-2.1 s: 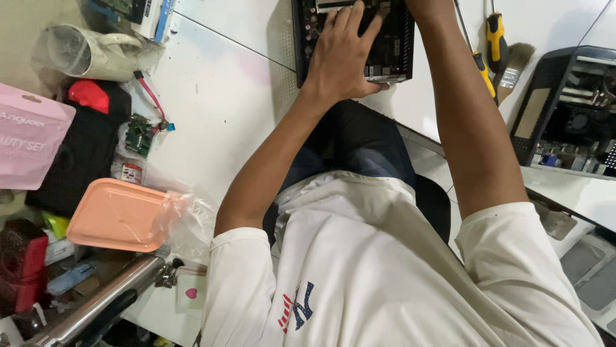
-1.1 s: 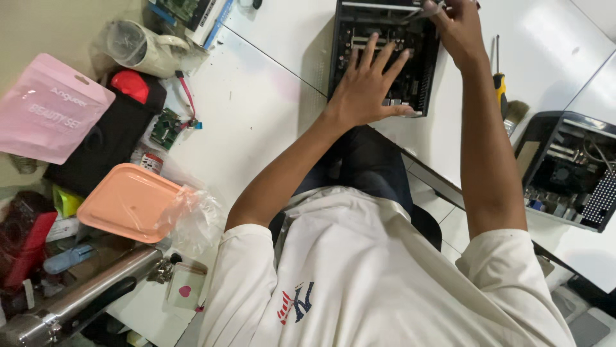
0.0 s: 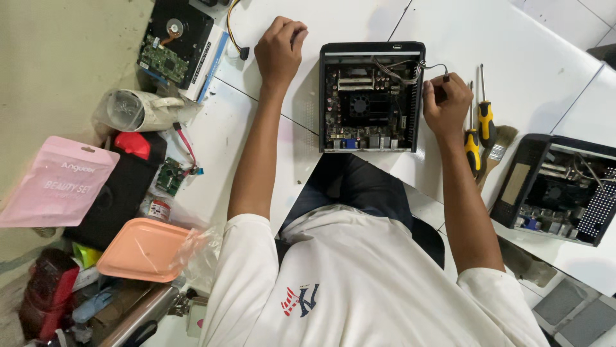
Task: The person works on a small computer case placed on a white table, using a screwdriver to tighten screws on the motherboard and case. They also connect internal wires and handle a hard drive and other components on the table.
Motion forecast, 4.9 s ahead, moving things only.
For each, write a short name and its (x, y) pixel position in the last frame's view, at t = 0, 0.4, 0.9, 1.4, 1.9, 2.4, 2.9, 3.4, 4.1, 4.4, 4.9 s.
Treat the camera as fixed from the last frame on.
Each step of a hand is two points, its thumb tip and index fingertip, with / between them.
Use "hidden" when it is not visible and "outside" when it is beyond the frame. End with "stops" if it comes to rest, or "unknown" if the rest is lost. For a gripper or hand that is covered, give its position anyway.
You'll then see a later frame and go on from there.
large yellow and black screwdriver: (472, 146) (472, 146) (472, 146) (472, 146) (472, 146) (472, 146) (473, 147) (523, 154) (462, 200) (468, 197) (471, 203)
tiny silver screw: (305, 32) (306, 38) (302, 40) (315, 54) (334, 73) (332, 86) (371, 122) (339, 122) (377, 147) (383, 147) (387, 150)
left hand: (304, 30)/(304, 31) (301, 36)/(300, 13) (308, 34)/(305, 32) (305, 37)/(305, 33) (340, 77)/(331, 63) (335, 90)/(332, 86) (367, 125)/(363, 116) (344, 128)/(336, 118) (377, 143)/(368, 128) (384, 146)/(375, 129) (385, 146)/(384, 134)
right hand: (429, 81)/(429, 91) (429, 80)/(429, 89) (429, 79)/(431, 92) (429, 80)/(432, 92) (428, 81)/(431, 93) (474, 141)/(485, 134) (457, 157)/(478, 144) (519, 161)/(546, 166) (493, 200)/(535, 198) (498, 199)/(539, 194) (497, 201)/(540, 199)

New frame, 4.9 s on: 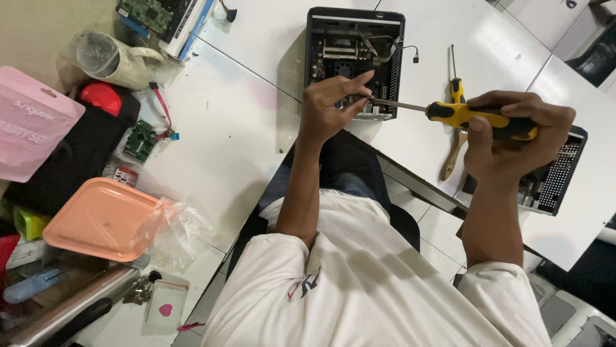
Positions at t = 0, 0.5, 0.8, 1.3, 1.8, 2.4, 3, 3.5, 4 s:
large yellow and black screwdriver: (454, 115) (458, 112) (456, 112) (438, 110) (437, 96) (434, 38) outside outside outside
tiny silver screw: (371, 98) (374, 93) (372, 95) (371, 91) (370, 82) hidden hidden hidden hidden
left hand: (368, 97)/(369, 74) (371, 97)/(371, 73) (371, 96)/(372, 74) (368, 92)/(375, 72) (370, 84)/(371, 56) (376, 153)/(372, 74) (359, 124)/(370, 65) stops
right hand: (477, 115)/(516, 110) (484, 115)/(522, 111) (482, 114)/(523, 111) (453, 104)/(487, 108) (452, 89)/(484, 92) (457, 20)/(490, 24) outside outside outside

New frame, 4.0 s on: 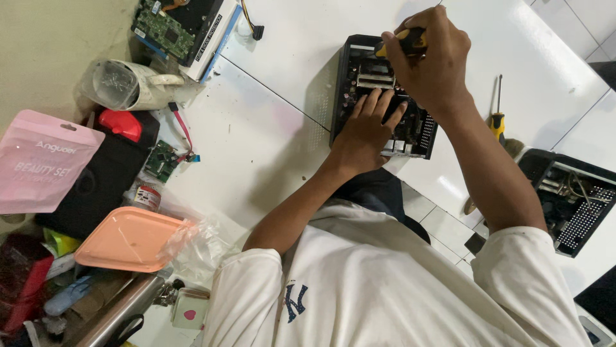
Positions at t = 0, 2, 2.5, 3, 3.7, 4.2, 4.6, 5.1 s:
open black mini computer case: (388, 95) (395, 96) (397, 117) stops
large yellow and black screwdriver: (387, 47) hidden hidden (364, 10) (373, 40) (380, 32) (382, 20) (361, 43)
left hand: (383, 157)/(404, 105) (389, 148)/(407, 102) (403, 106)/(397, 96) (403, 20)/outside (400, 35)/(389, 36) (392, 28)/(378, 42) (396, 55)/(400, 24) (388, 39)/(378, 55)

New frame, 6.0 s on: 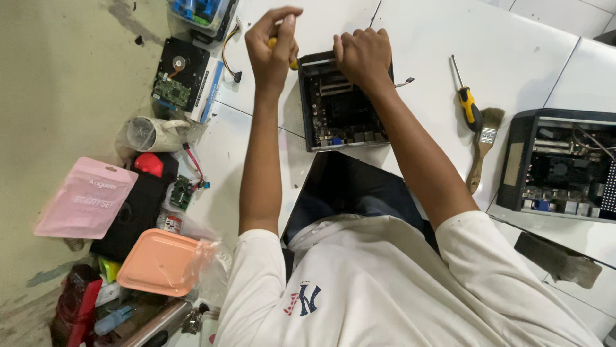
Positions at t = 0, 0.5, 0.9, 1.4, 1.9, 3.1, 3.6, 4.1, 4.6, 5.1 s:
large yellow and black screwdriver: (284, 54) (304, 43) (296, 45) (287, 48) (284, 37) (283, 43) (283, 34) (285, 46) (286, 33) (292, 47)
left hand: (292, 19)/(303, 14) (327, 5)/(312, 17) (292, 20)/(302, 12) (298, 20)/(281, 4) (300, 14)/(304, 17) (292, 18)/(296, 49) (294, 18)/(298, 44) (304, 26)/(288, 4) (313, 19)/(295, 17) (287, 16)/(299, 48)

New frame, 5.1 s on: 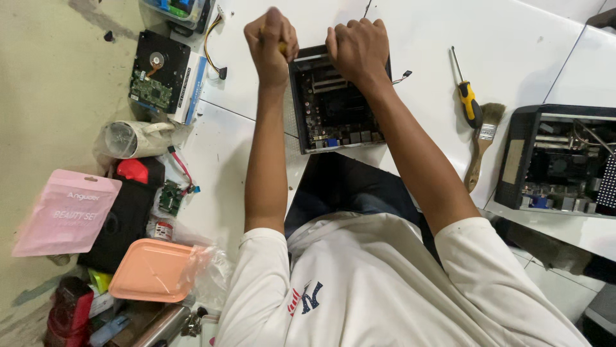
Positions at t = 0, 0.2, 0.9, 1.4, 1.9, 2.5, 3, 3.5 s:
large yellow and black screwdriver: (281, 46) (277, 49) (275, 54) (263, 38) (267, 35) (276, 43) (275, 37) (274, 31)
left hand: (274, 13)/(288, 46) (270, 21)/(273, 36) (253, 37)/(277, 43) (289, 16)/(268, 23) (285, 13)/(280, 40) (266, 13)/(258, 26) (304, 26)/(307, 48) (292, 8)/(291, 31)

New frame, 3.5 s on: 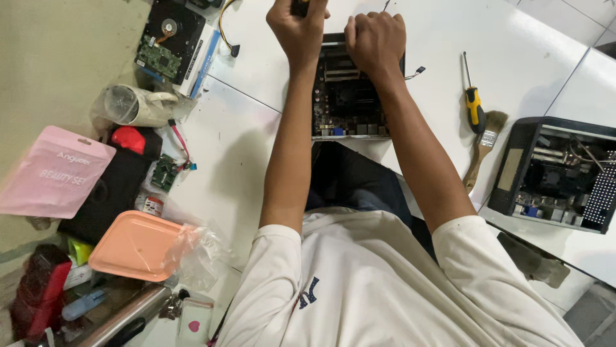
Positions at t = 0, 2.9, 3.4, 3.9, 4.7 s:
large yellow and black screwdriver: (301, 8) hidden (302, 24) (306, 24) (425, 97)
right hand: (351, 18)/(362, 35) (351, 19)/(360, 30) (353, 20)/(362, 33) (356, 16)/(361, 30) (429, 121)/(439, 101)

